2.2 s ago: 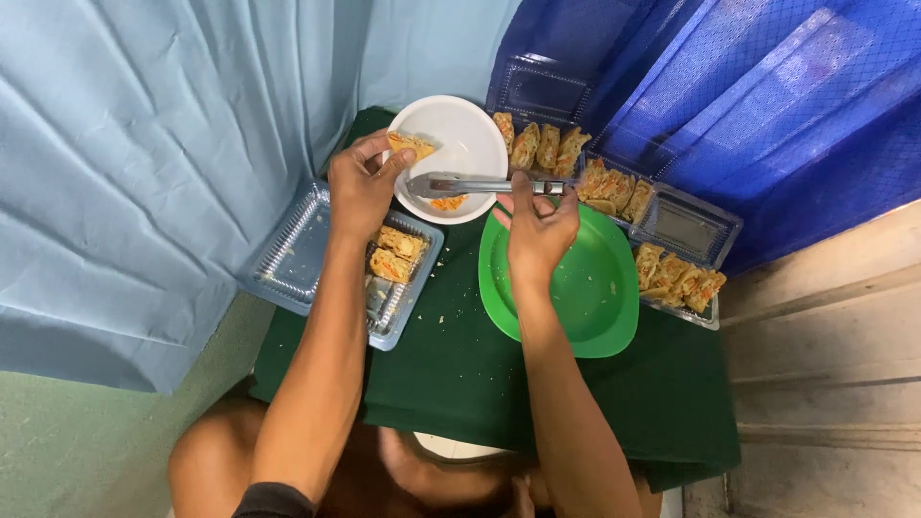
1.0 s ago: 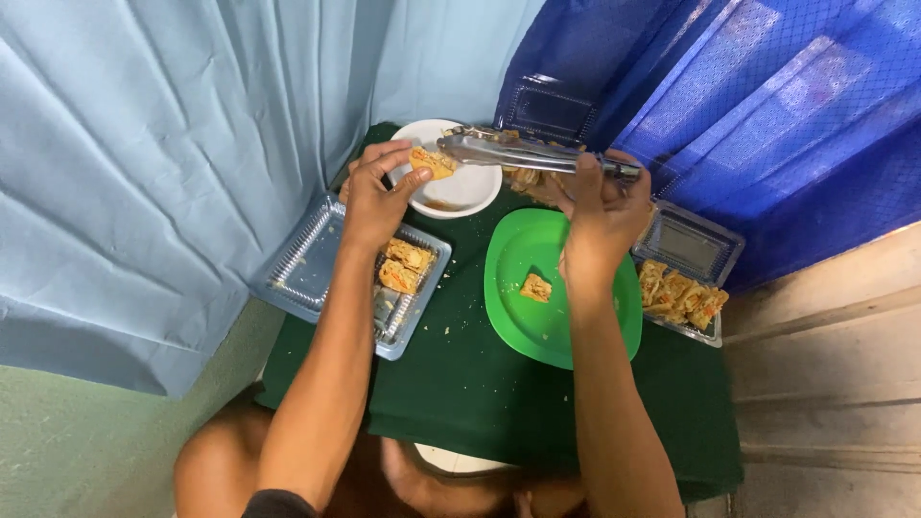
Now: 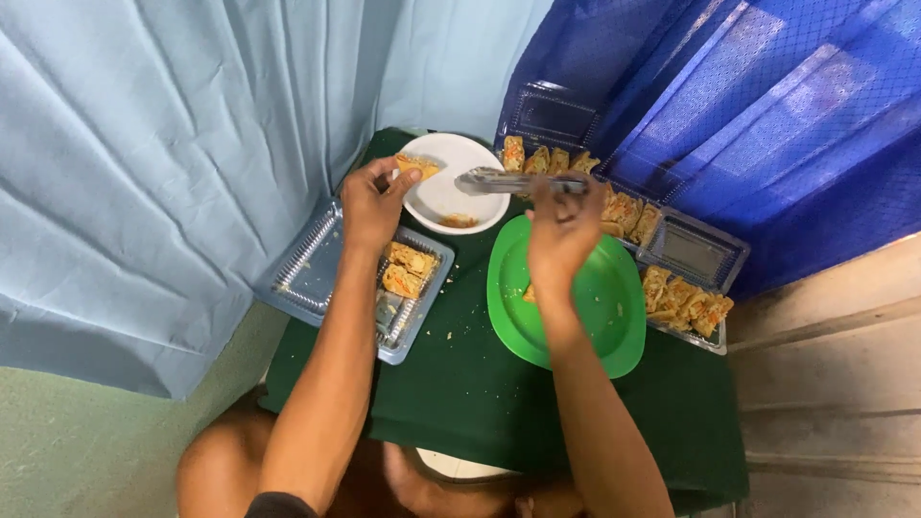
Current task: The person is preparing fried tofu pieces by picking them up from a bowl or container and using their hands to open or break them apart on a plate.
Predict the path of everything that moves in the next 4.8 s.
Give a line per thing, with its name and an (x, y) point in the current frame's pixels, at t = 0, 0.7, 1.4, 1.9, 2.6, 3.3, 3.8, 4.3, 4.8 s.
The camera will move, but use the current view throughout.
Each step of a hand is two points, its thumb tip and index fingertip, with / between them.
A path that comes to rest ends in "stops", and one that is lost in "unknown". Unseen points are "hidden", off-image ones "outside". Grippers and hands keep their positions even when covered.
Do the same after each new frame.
stuffed fried tofu piece: (416, 167) (431, 171) (433, 169) (432, 171) (432, 173) (434, 174) (436, 170) (437, 173) (429, 171)
metal tongs: (524, 181) (510, 189) (511, 216) (502, 210) (549, 181) (524, 170) (522, 172) (517, 177) (521, 194)
white plastic bowl: (452, 184) (464, 193) (468, 195) (467, 194) (458, 188) stops
left hand: (422, 172)/(406, 168) (441, 179)/(425, 164) (443, 177)/(425, 164) (437, 175)/(423, 163) (430, 179)/(416, 163) (442, 182)/(427, 169) stops
right hand: (540, 179)/(568, 175) (529, 194)/(553, 180) (538, 195)/(555, 210) (536, 193)/(548, 210) (594, 177)/(601, 188) (559, 168)/(586, 161) (577, 169)/(573, 184) (566, 171)/(564, 190) (535, 186)/(556, 186)

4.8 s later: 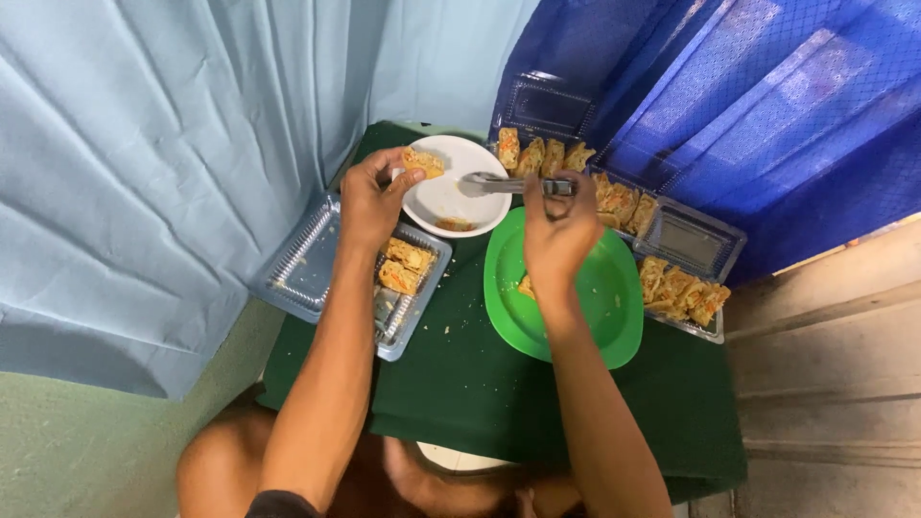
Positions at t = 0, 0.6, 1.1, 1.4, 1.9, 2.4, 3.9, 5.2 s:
stuffed fried tofu piece: (423, 163) (418, 166) (425, 165) (434, 163) (430, 163) (429, 162) (436, 166) (400, 206)
metal tongs: (517, 184) (496, 188) (499, 197) (518, 196) (507, 212) (498, 210) (544, 166) (484, 237)
left hand: (430, 171)/(417, 155) (420, 168)/(405, 154) (434, 172)/(417, 158) (441, 174)/(425, 154) (439, 171)/(425, 153) (437, 170)/(423, 153) (439, 177)/(426, 158) (402, 218)/(386, 195)
right hand: (530, 176)/(552, 176) (519, 182)/(536, 180) (520, 190)/(540, 179) (547, 184)/(560, 185) (542, 191)/(552, 212) (534, 190)/(542, 209) (587, 176)/(618, 156) (461, 274)/(466, 255)

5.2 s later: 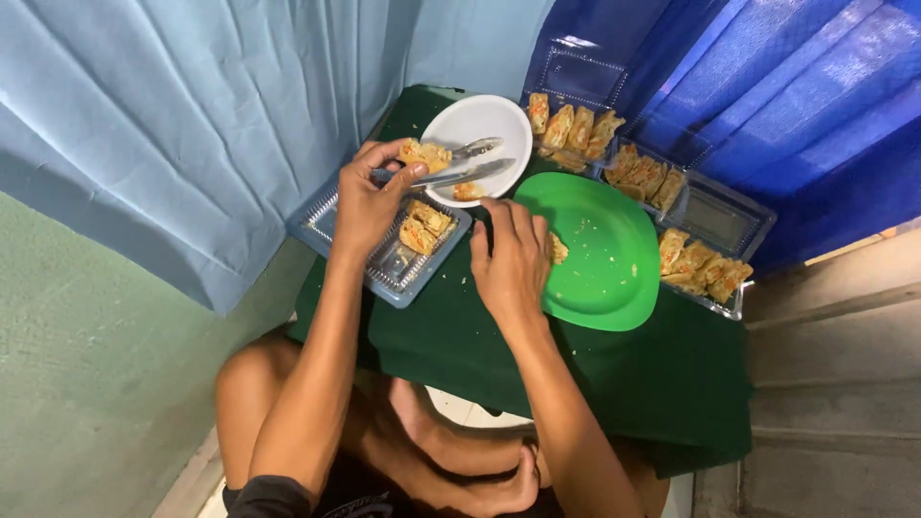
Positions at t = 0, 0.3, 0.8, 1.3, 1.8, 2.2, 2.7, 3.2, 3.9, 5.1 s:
stuffed fried tofu piece: (426, 155) (429, 143) (494, 132) (438, 119) (394, 151) (396, 161) (404, 195) (397, 202) (403, 211) (500, 271)
clear plastic clamshell container: (380, 237) (380, 237) (380, 237) (380, 237) (380, 237) (380, 233) (383, 223) (386, 224) (385, 223) (378, 215)
left hand: (427, 167)/(414, 145) (431, 153)/(420, 128) (493, 142)/(486, 109) (439, 131)/(429, 99) (395, 162)/(383, 139) (398, 172)/(384, 149) (406, 206)/(392, 181) (391, 210)/(377, 186) (400, 221)/(391, 197) (495, 283)/(487, 259)
right hand: (479, 225)/(485, 206) (499, 205)/(501, 189) (500, 193)/(502, 183) (479, 240)/(496, 179) (495, 231)/(495, 224) (450, 226)/(459, 210) (462, 208)/(458, 192) (428, 231)/(435, 223) (467, 205)/(453, 193) (545, 284)/(537, 268)

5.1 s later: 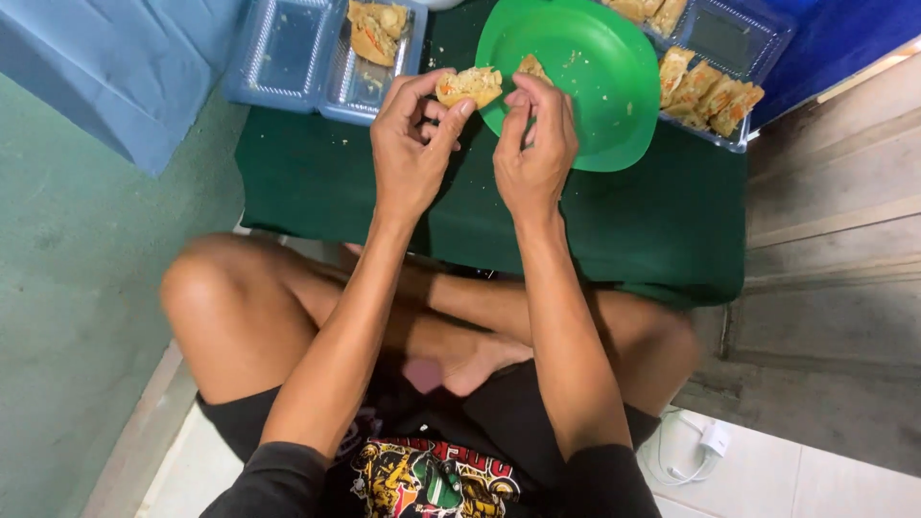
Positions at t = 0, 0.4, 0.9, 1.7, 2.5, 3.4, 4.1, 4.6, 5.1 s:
stuffed fried tofu piece: (469, 88) (473, 92) (443, 6) outside outside outside outside outside outside
left hand: (465, 102)/(453, 76) (467, 107)/(453, 78) (437, 23)/outside outside outside outside outside outside outside
right hand: (523, 99)/(513, 80) (537, 87)/(526, 69) (568, 2)/outside outside outside outside outside outside outside

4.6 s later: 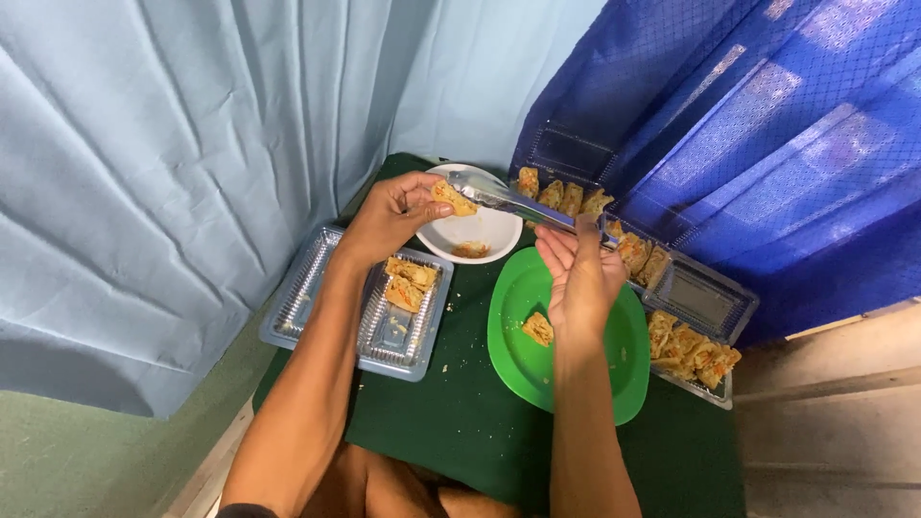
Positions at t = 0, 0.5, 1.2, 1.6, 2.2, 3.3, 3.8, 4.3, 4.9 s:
right hand: (580, 216)/(571, 228) (567, 215)/(558, 231) (565, 216)/(553, 232) (570, 216)/(559, 233) (580, 217)/(565, 229) (572, 222)/(567, 233) (571, 220)/(563, 233) stops

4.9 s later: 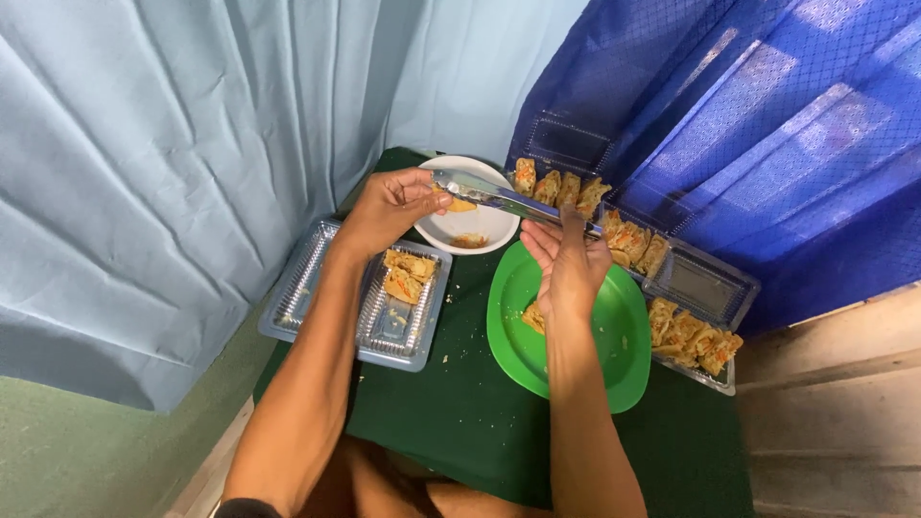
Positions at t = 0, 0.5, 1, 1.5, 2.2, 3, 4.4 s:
stuffed fried tofu piece: (455, 200) (440, 184) (442, 183) (439, 181) (450, 181) (465, 337) (465, 336)
metal tongs: (518, 203) (557, 204) (514, 217) (522, 216) (491, 229) hidden (496, 239)
left hand: (448, 200)/(450, 180) (436, 188)/(435, 165) (441, 187)/(436, 165) (440, 186)/(436, 169) (444, 191)/(445, 167) (459, 354)/(449, 324) (458, 352)/(450, 320)
right hand: (565, 205)/(555, 219) (606, 209)/(597, 219) (539, 210)/(551, 211) (546, 211)/(557, 208) (542, 218)/(541, 223) (478, 368)/(472, 357) (484, 354)/(472, 349)

